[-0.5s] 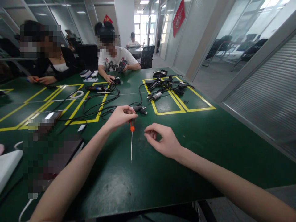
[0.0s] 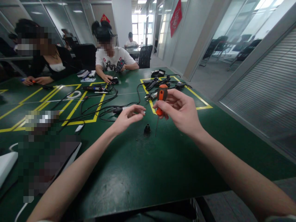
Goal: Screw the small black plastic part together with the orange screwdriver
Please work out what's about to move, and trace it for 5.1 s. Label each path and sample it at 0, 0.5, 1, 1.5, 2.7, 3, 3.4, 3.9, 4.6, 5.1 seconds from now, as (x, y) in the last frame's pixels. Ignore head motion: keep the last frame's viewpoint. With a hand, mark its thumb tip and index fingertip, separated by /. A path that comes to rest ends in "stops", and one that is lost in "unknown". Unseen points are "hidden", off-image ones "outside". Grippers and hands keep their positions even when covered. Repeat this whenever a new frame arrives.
orange and black screwdriver: (161, 106) (156, 113) (160, 116) (156, 113) (155, 114) (155, 114) (156, 118) (155, 115) (152, 122) (157, 116)
small black plastic part: (147, 129) (147, 133) stops
left hand: (144, 117)/(145, 112) (146, 139)/(148, 135) (146, 140)/(150, 136) (146, 140)/(149, 136) stops
right hand: (153, 105)/(154, 101) (150, 113)/(150, 106) (156, 117)/(155, 108) (150, 121)/(150, 114) (148, 128)/(149, 123) (149, 127)/(150, 128) (146, 131)/(150, 128) (148, 128)/(151, 125) (146, 131)/(148, 132) (148, 128)/(151, 128)

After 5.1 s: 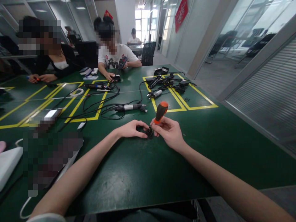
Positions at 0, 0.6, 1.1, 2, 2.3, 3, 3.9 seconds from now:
orange and black screwdriver: (160, 114) (160, 115) (157, 114) (156, 114) (157, 113) (157, 119) (159, 113)

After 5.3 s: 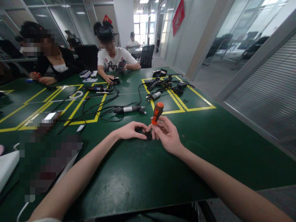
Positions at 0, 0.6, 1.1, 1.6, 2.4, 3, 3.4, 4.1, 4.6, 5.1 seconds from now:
right hand: (152, 126)/(151, 120) (148, 128)/(149, 117) (149, 128)/(145, 122) (149, 127)/(148, 120) (151, 128)/(151, 121) (150, 129)/(149, 120) (151, 128)/(148, 123) (150, 128)/(148, 121) (151, 127)/(153, 119) (151, 126)/(152, 118)

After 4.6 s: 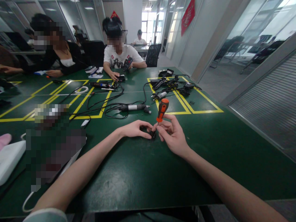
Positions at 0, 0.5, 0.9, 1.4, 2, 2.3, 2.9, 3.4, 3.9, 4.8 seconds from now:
orange and black screwdriver: (161, 112) (163, 113) (163, 113) (153, 113) (151, 113) (148, 111) stops
left hand: (152, 140)/(153, 135) (152, 139)/(153, 134) (155, 111)/(161, 111) (162, 121)/(163, 102) (163, 121)/(153, 113) (149, 96)/(154, 114) (153, 104)/(151, 112) (151, 98)/(153, 108) (150, 95)/(152, 110) (150, 95)/(152, 109)
right hand: (157, 127)/(159, 118) (157, 126)/(158, 117) (156, 125)/(154, 125) (158, 131)/(149, 121) (150, 140)/(147, 135) (147, 140)/(147, 132) (147, 139)/(148, 133) (148, 138)/(148, 133) stops

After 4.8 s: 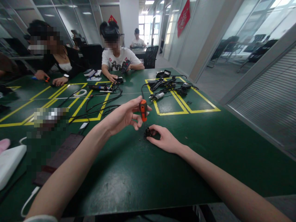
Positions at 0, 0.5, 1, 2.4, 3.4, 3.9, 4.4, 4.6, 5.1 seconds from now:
left hand: (146, 97)/(149, 110) (145, 95)/(149, 112) (144, 94)/(149, 109) (147, 100)/(148, 108) (148, 101)/(149, 110) (148, 103)/(149, 111) (148, 103)/(149, 110) (151, 106)/(149, 111) (152, 108)/(152, 113)

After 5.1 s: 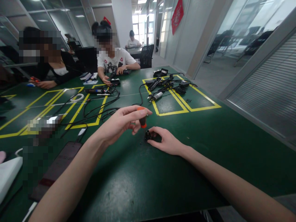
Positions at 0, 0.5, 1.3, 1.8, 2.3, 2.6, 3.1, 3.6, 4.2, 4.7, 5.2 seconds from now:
orange and black screwdriver: (143, 121) (142, 119) (143, 116) (143, 116) (143, 116) (143, 116) (145, 116) (144, 115) (145, 117) stops
left hand: (150, 112)/(151, 116) (147, 108)/(151, 112) (143, 99)/(147, 111) (143, 98)/(148, 114) (145, 100)/(150, 114) (146, 103)/(149, 112) (147, 105)/(149, 109) (143, 102)/(148, 109) (147, 106)/(150, 115) (152, 113)/(148, 117) (150, 109)/(152, 114)

